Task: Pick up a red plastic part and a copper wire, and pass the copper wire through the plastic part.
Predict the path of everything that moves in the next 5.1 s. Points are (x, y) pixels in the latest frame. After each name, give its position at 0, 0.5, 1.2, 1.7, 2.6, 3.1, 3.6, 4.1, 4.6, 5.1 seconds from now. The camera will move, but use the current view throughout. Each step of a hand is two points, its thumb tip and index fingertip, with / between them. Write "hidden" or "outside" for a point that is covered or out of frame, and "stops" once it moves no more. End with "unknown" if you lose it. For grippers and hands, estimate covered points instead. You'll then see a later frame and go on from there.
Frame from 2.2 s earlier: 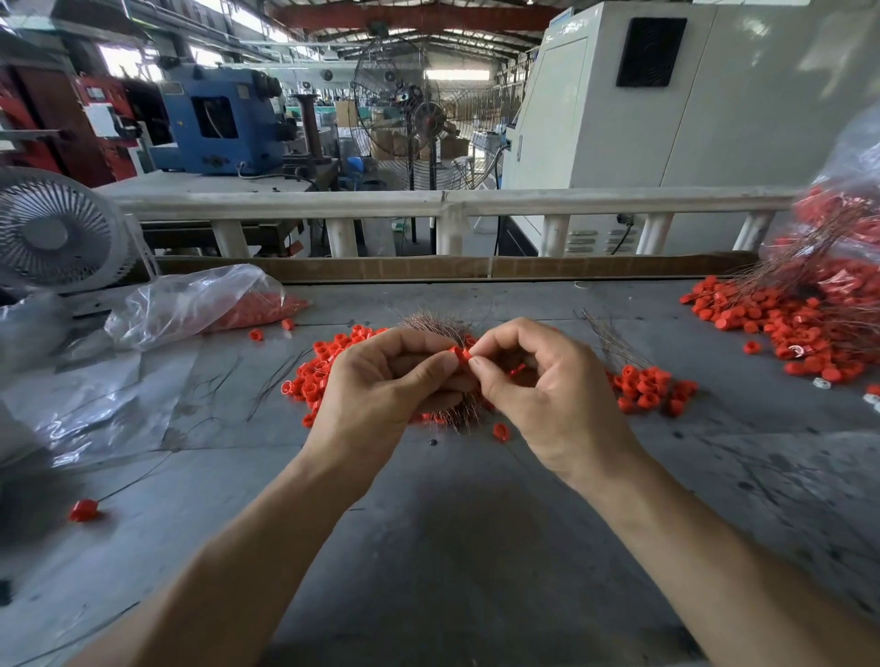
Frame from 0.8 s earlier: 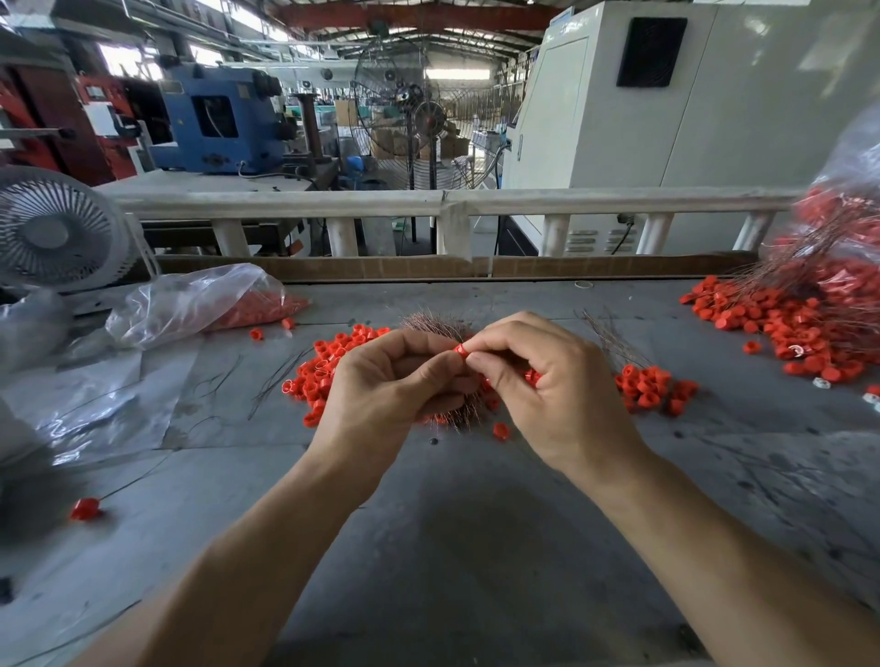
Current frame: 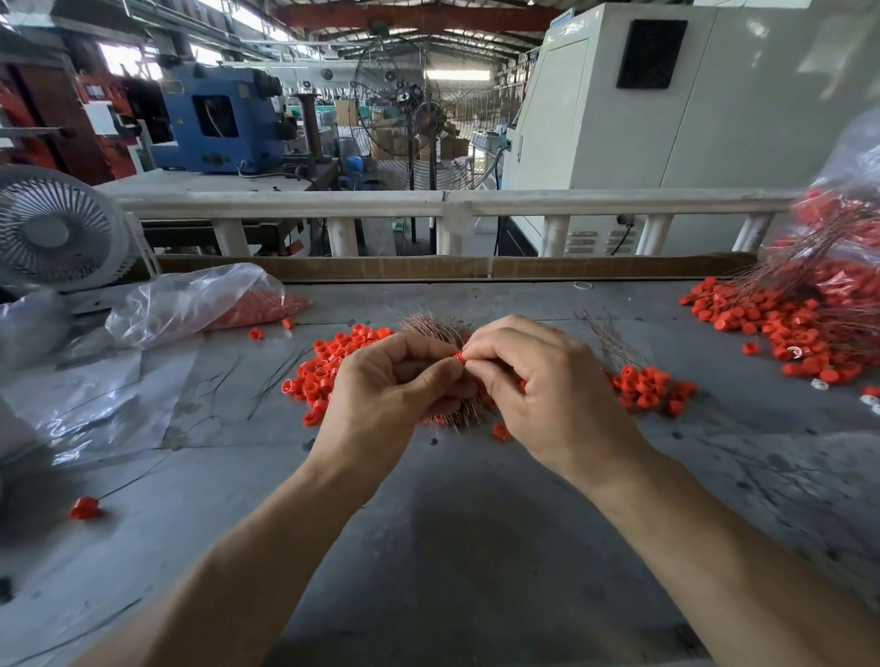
red plastic cap: (459, 358) (459, 359) (471, 361) (461, 359) (454, 364) (449, 368) (491, 343) hidden hidden hidden
thin copper wire: hidden hidden hidden (454, 324) (375, 305) (433, 360) (447, 340) hidden hidden hidden
left hand: (460, 366)/(460, 357) (456, 367)/(459, 363) (453, 368)/(466, 368) (444, 368)/(450, 357) (435, 356)/(432, 350) (422, 355)/(411, 352) (402, 351)/(410, 347) (407, 360)/(418, 357) (409, 363)/(420, 360) (411, 366)/(424, 362)
right hand: (475, 358)/(473, 362) (452, 365)/(467, 361) (474, 358)/(486, 368) (455, 369)/(457, 346) (460, 370)/(453, 367) (460, 377)/(447, 373) (496, 359)/(492, 348) (658, 362)/(649, 365) (637, 362)/(612, 363) (617, 363)/(608, 380)

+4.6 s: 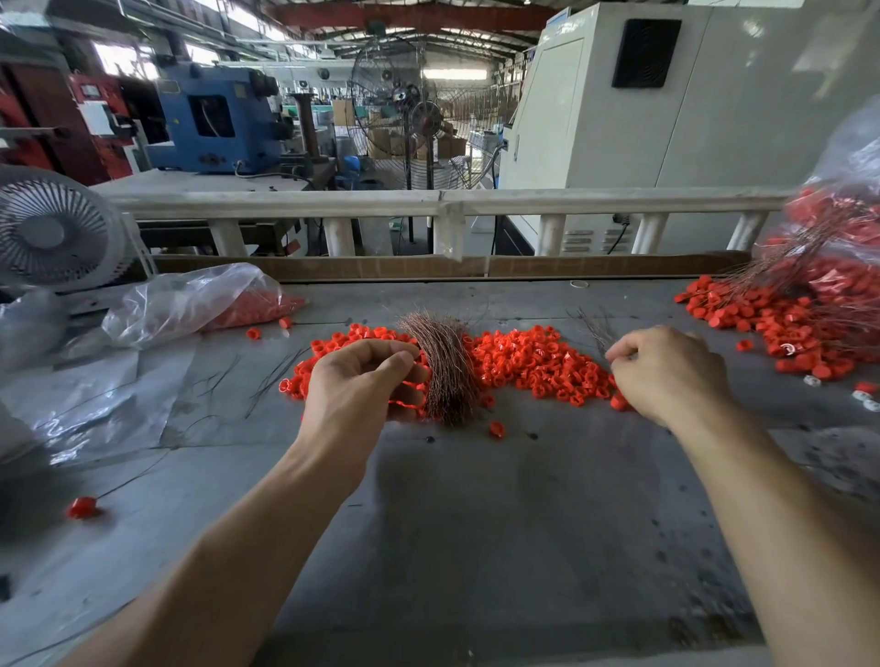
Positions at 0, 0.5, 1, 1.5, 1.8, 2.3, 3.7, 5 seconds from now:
thin copper wire: hidden hidden hidden hidden hidden hidden (523, 388) (460, 384)
left hand: (405, 360)/(416, 357) (407, 363)/(420, 359) (406, 364)/(419, 359) (369, 366)/(389, 356) (367, 379)/(379, 365) (403, 385)/(409, 362) (434, 372)/(438, 343) (437, 370)/(456, 343)
right hand: (630, 358)/(606, 359) (611, 360)/(602, 377) (621, 360)/(611, 377) (533, 357)/(512, 321) (513, 369)/(493, 344) (489, 371)/(473, 353) (524, 307)/(505, 291) (465, 359)/(456, 364)

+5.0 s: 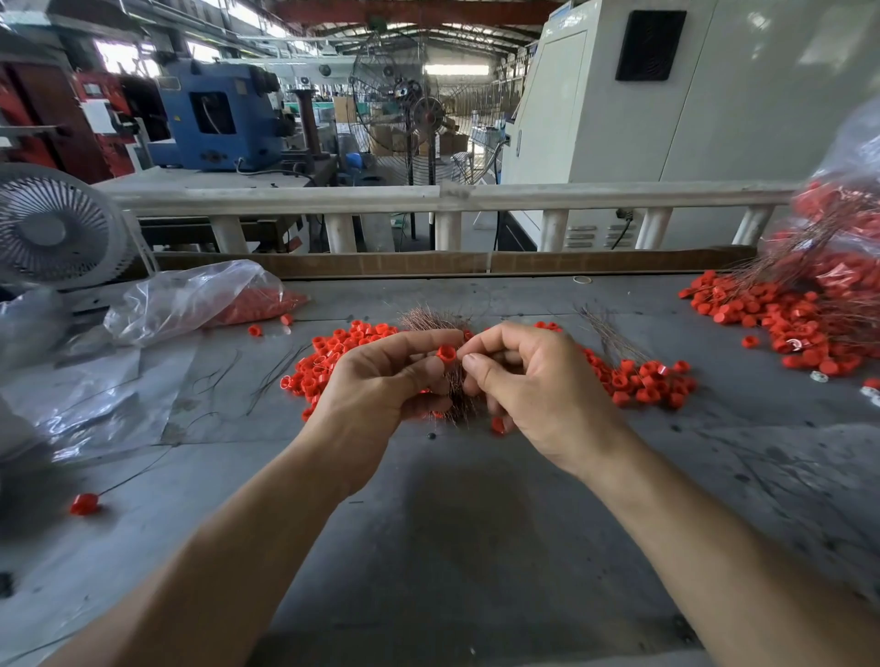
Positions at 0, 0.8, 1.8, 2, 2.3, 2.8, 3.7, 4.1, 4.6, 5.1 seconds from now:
small red plastic insert: hidden hidden hidden hidden hidden hidden (478, 346) (473, 345) (462, 357) hidden
left hand: (440, 368)/(460, 341) (436, 361)/(453, 345) (436, 353)/(448, 347) (433, 354)/(444, 349) (432, 356)/(440, 351) (436, 357)/(445, 354) (443, 359)/(451, 354) (444, 360)/(452, 355) (451, 367)/(458, 358) (453, 365)/(459, 358)
right hand: (468, 358)/(460, 362) (470, 358)/(463, 365) (461, 367)/(453, 361) (498, 352)/(493, 347) (534, 376)/(537, 384) (533, 377)/(531, 385) (486, 348)/(484, 346) (480, 351)/(477, 343) (468, 362)/(464, 357) (469, 364)/(459, 357)

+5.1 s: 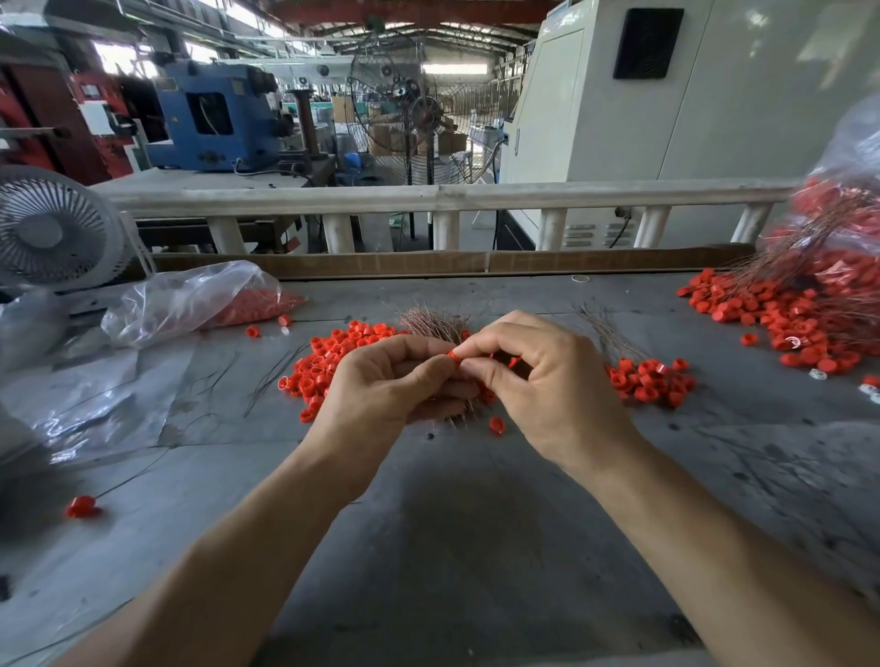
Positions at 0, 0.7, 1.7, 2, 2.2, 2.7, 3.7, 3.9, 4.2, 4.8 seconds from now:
left hand: (448, 364)/(455, 357) (443, 358)/(463, 359) (432, 346)/(444, 356) (429, 350)/(441, 347) (426, 356)/(433, 356) (412, 350)/(424, 356) (413, 357)/(424, 358) (413, 360)/(424, 360) (414, 360)/(427, 360) (421, 386)/(426, 382)
right hand: (464, 362)/(455, 355) (459, 359)/(466, 358) (450, 359)/(448, 342) (451, 366)/(439, 346) (444, 370)/(438, 352) (449, 376)/(443, 363) (591, 341)/(591, 339) (623, 373)/(617, 374) (621, 381)/(630, 369) (507, 374)/(507, 371)

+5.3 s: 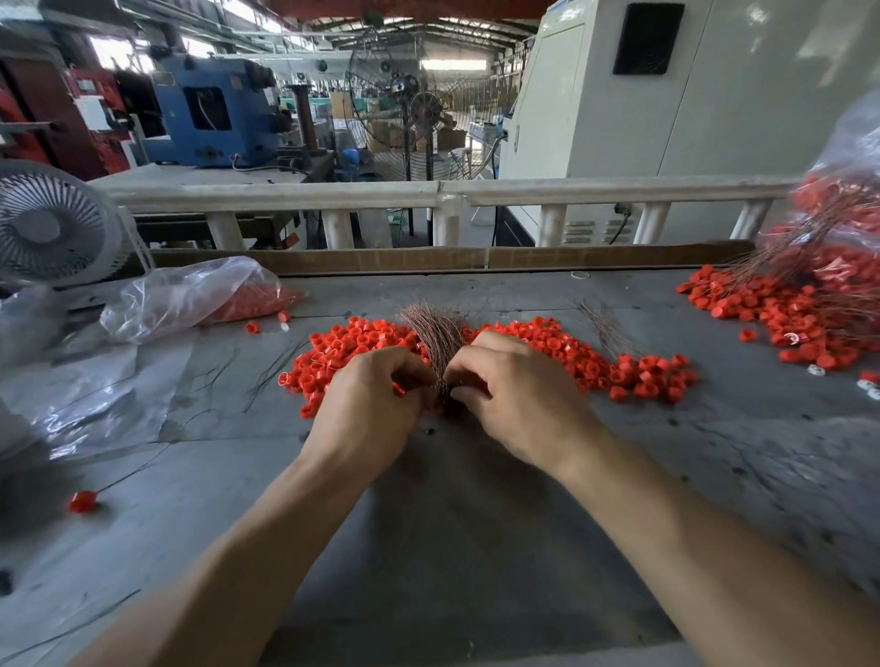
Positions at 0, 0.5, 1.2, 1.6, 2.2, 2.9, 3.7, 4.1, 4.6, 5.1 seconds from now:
thin copper wire: hidden (459, 351) (535, 377) (541, 453) (517, 420) (522, 437) (463, 373) stops
left hand: (429, 392)/(437, 378) (435, 383)/(437, 364) (494, 410)/(498, 394) (451, 359)/(461, 359) (416, 345)/(417, 348) (403, 394)/(389, 395) (444, 357)/(448, 331) (449, 360)/(463, 326) (443, 360)/(460, 326) (433, 351)/(453, 331)
right hand: (450, 386)/(446, 374) (472, 335)/(470, 334) (527, 303)/(514, 282) (476, 353)/(472, 339) (468, 370)/(469, 375) (478, 364)/(471, 366) (465, 347)/(458, 353) (467, 343)/(462, 350) (462, 349)/(457, 357) (467, 348)/(463, 358)

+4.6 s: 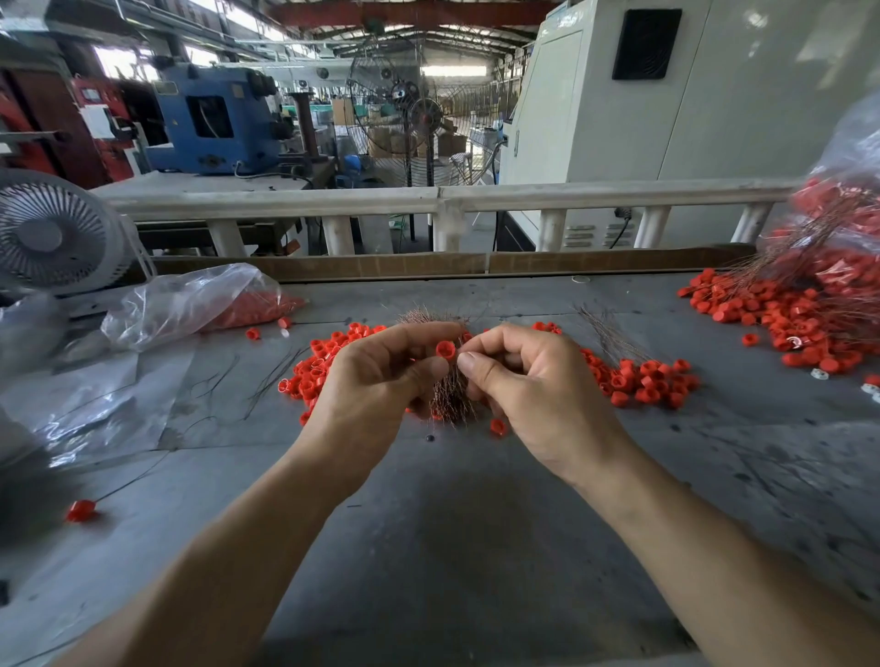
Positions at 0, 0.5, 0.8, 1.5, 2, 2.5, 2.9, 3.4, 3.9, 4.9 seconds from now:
thin copper wire: (459, 380) (464, 378) (462, 379) (458, 366) (456, 391) (466, 397) (465, 397) (469, 402) (468, 400) hidden
red plastic cap: (445, 351) (453, 350) (449, 348) (443, 343) (436, 344) (445, 353) (446, 351) (450, 356) (449, 354) (463, 360)
small red plastic insert: hidden hidden hidden hidden hidden hidden hidden (492, 349) (475, 362) (467, 360)
left hand: (443, 368)/(460, 334) (433, 359)/(453, 339) (435, 361)/(450, 340) (428, 354)/(447, 334) (428, 350)/(440, 339) (437, 357)/(447, 345) (438, 359)/(448, 348) (443, 361)/(454, 351) (440, 359)/(451, 349) (454, 373)/(463, 357)
right hand: (462, 357)/(457, 365) (467, 355)/(463, 366) (469, 354)/(463, 368) (477, 360)/(458, 353) (525, 345)/(519, 353) (549, 389)/(554, 388) (534, 395)/(549, 394) (487, 360)/(493, 349) (480, 371)/(478, 354) (473, 372)/(466, 363)

